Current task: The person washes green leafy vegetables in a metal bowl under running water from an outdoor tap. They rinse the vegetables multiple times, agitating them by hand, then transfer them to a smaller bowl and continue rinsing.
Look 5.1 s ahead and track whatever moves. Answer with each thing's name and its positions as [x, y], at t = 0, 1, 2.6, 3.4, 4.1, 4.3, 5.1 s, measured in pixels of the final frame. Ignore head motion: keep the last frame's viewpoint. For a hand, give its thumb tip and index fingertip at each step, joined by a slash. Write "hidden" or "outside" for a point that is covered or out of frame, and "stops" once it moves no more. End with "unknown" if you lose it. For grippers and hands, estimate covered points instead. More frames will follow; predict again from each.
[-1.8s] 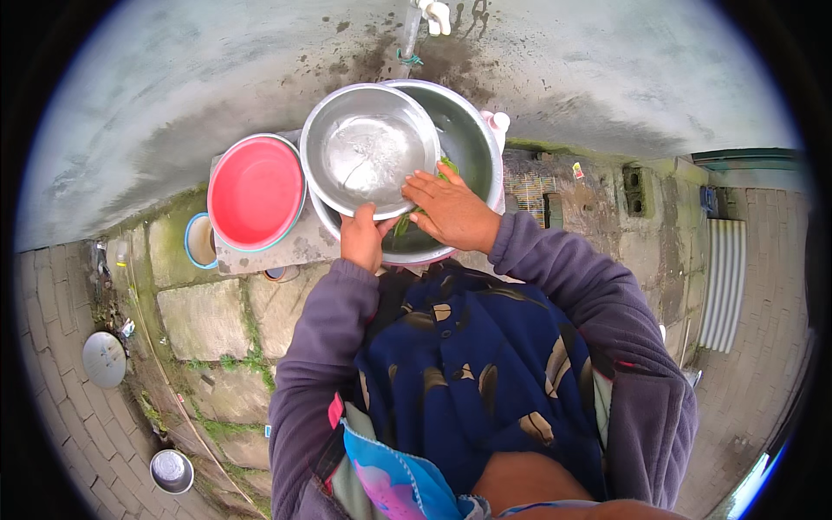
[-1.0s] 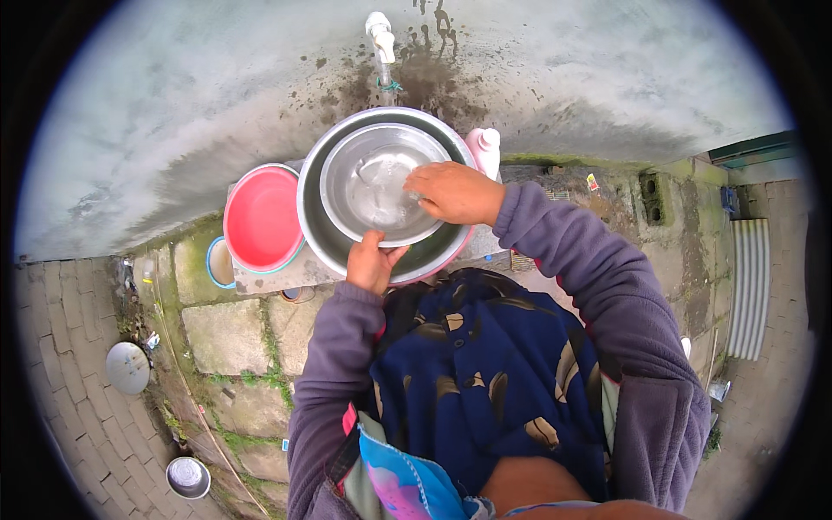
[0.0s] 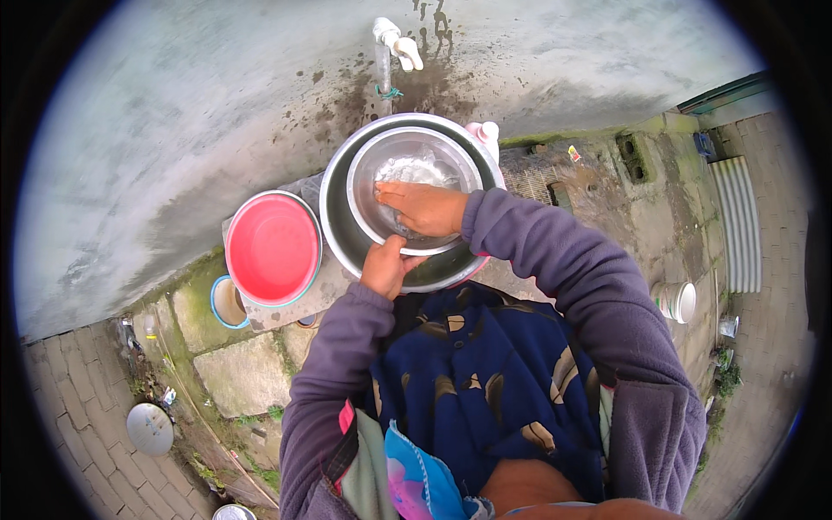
left hand: [401, 236]/[415, 232] [394, 234]/[407, 231] [388, 232]/[401, 226] [363, 216]/[376, 215] [408, 236]/[419, 231] stops
right hand: [401, 218]/[377, 197] [410, 205]/[386, 181] [414, 209]/[388, 188] [456, 174]/[456, 172] [462, 186]/[453, 153] [436, 227]/[424, 200] [424, 228]/[404, 210]

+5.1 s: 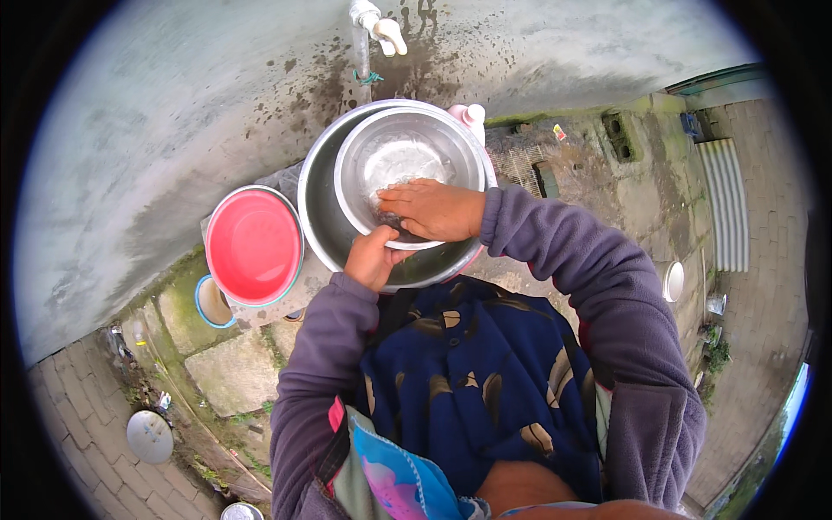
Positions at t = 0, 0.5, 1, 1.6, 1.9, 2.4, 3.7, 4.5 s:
small steel bowl: [408, 177] [409, 182] [402, 181] [372, 165] [338, 171] [518, 187] [567, 179] [548, 184]
large steel basin: [394, 195] [394, 195] [394, 195] [394, 195] [394, 195] [394, 195] [372, 197] [377, 195]
left hand: [392, 229]/[403, 222] [390, 229]/[401, 224] [383, 227]/[393, 223] [345, 215]/[356, 206] [312, 226]/[321, 217] [481, 225]/[483, 217] [329, 262]/[309, 274] [325, 247]/[315, 246]
right hand: [410, 223]/[389, 204] [417, 201]/[399, 173] [429, 197]/[410, 178] [511, 166]/[524, 140] [531, 196]/[521, 188] [566, 219]/[541, 206] [586, 210]/[589, 196] [569, 218]/[573, 200]

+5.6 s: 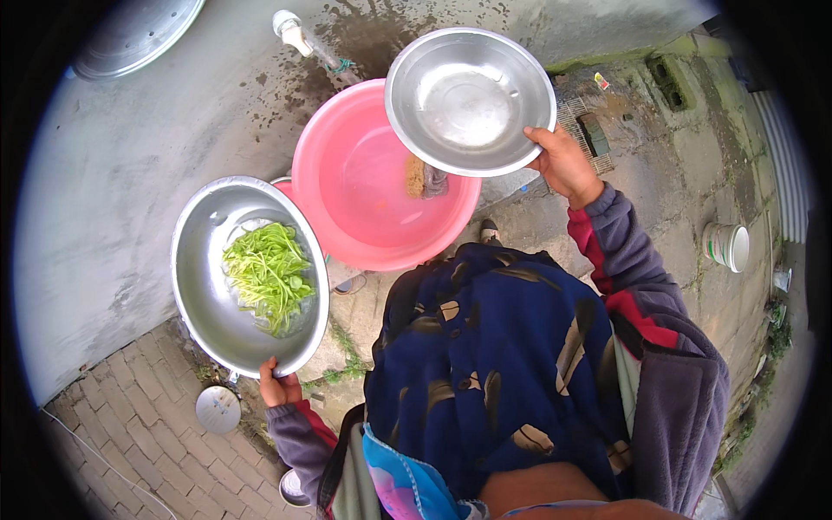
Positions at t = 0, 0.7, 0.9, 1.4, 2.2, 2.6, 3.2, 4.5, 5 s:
small steel bowl: [469, 101] [520, 93] [533, 97] [572, 113] [367, 147] [361, 143] [366, 129] [390, 137] [369, 141]
large steel basin: [250, 277] [241, 302] [260, 282] [301, 231] [284, 233] stops
bunch of leafy greens: [268, 274] [249, 300] [269, 278] [306, 223] [291, 222] stops
tan and grey scouring rag: [425, 178] [425, 178] [425, 178] [425, 178] [425, 178] [425, 178] [425, 178] [349, 159] [378, 134]
white tap handle: [295, 39] [295, 39] [295, 39] [295, 39] [295, 39] [305, 38] [315, 31] stops
left hand: [269, 359]/[269, 354] [274, 349]/[276, 346] [289, 321]/[292, 320] [320, 266]/[322, 264] [315, 210]/[310, 189] [347, 187]/[358, 171] [348, 170]/[360, 157] [376, 183]/[390, 170] [358, 183]/[372, 169]
right hand: [531, 128]/[522, 113] [557, 132]/[551, 126] [569, 139]/[564, 131] [595, 170]/[588, 161] [424, 150]/[419, 135] [318, 60]/[322, 22] [343, 42]/[326, 14] [370, 158]/[356, 151] [387, 151]/[379, 149]

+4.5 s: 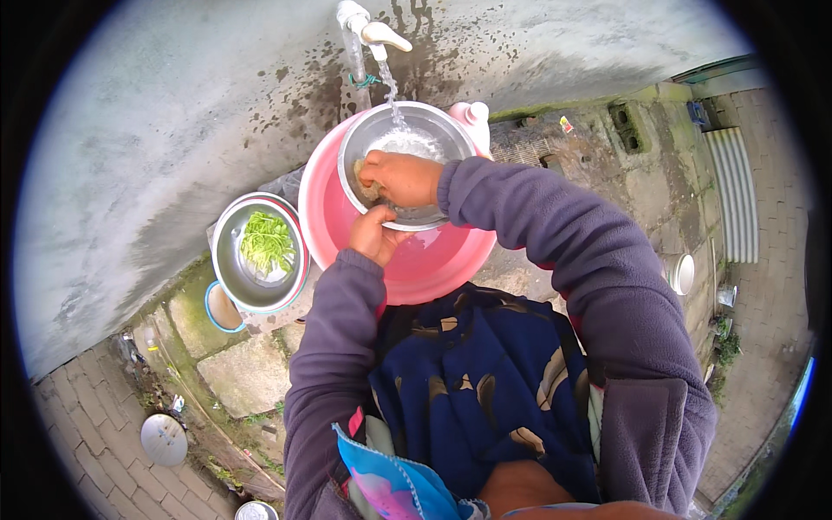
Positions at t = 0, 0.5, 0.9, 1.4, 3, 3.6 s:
small steel bowl: [407, 165] [385, 166] [394, 175] [380, 159] [397, 174] [387, 186]
tan and grey scouring rag: [368, 182] [399, 161] [358, 126] [372, 203] [398, 160] [406, 202]
left hand: [389, 211]/[399, 199] [371, 209]/[382, 196] [373, 220]/[386, 209] [340, 191]/[372, 187] [353, 198]/[383, 196] [346, 212]/[373, 209]
right hand: [386, 185]/[371, 175] [403, 180]/[392, 176] [381, 140]/[362, 131] [386, 219]/[374, 205] [407, 158]/[400, 122] [407, 202]/[404, 198]

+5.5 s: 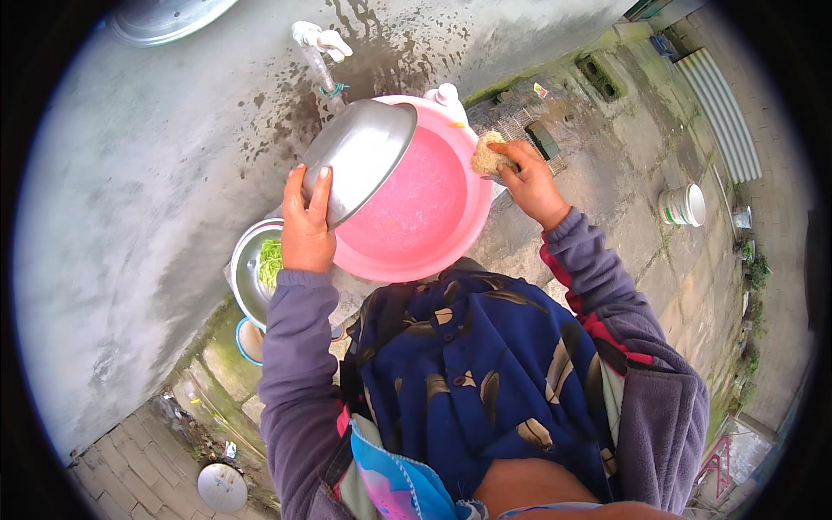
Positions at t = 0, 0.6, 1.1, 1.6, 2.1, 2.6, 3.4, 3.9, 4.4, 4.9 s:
small steel bowl: [356, 161] [388, 160] [522, 185] [480, 191] [481, 181] hidden hidden hidden [497, 162] [497, 162]
large steel basin: [266, 273] [266, 273] [266, 273] [266, 273] [266, 273] [266, 273] [276, 276] [258, 288] [252, 270] [382, 198]
bunch of leafy greens: [270, 264] [270, 264] [270, 264] [270, 264] [270, 264] [270, 264] [274, 266] [249, 273] [264, 251] [406, 190]
tan and grey scouring rag: [490, 155] [532, 153] [569, 229] [505, 225] [474, 223] hidden hidden hidden hidden hidden
left hand: [317, 207]/[327, 164] [380, 219]/[385, 201] [520, 183]/[484, 169] [424, 246]/[412, 223] [355, 280]/[342, 263] [303, 339]/[305, 338] [309, 314]/[312, 314] [286, 339]/[288, 337] [245, 368]/[249, 360] [311, 270]/[317, 274]
right hand: [502, 168]/[492, 148] [555, 140]/[532, 133] [565, 205]/[555, 207] [501, 209]/[501, 214] [470, 216]/[468, 213] [525, 205]/[525, 208] [542, 257]/[542, 260] [527, 236]/[526, 237] [499, 136]/[482, 128] [473, 200]/[474, 172]

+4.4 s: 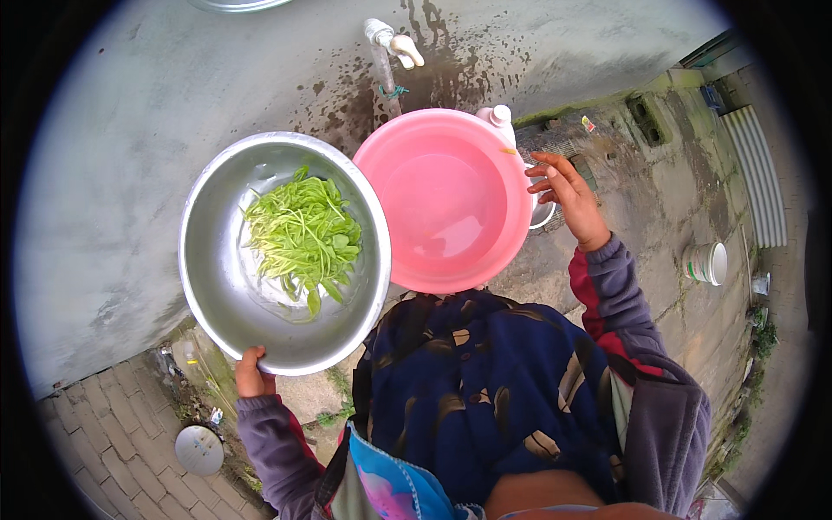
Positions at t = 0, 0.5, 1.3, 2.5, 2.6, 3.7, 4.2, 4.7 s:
large steel basin: [285, 252] [428, 209] [437, 200] stops
bunch of leafy greens: [303, 238] [454, 207] [449, 199] [442, 209] [441, 208] [436, 207] [434, 198] [428, 201]
left hand: [256, 345]/[262, 337] [342, 264]/[346, 268] [372, 230]/[351, 242] [418, 183]/[435, 182] [418, 182]/[435, 178] [409, 186]/[424, 187] [413, 195]/[408, 191] [407, 204]/[381, 190]
right hand: [548, 170]/[533, 158] [512, 227]/[517, 200] [511, 176]/[530, 156] [434, 196]/[435, 184] [434, 198]/[434, 187] [430, 197]/[431, 182] [435, 195]/[437, 172] [439, 206]/[431, 172]

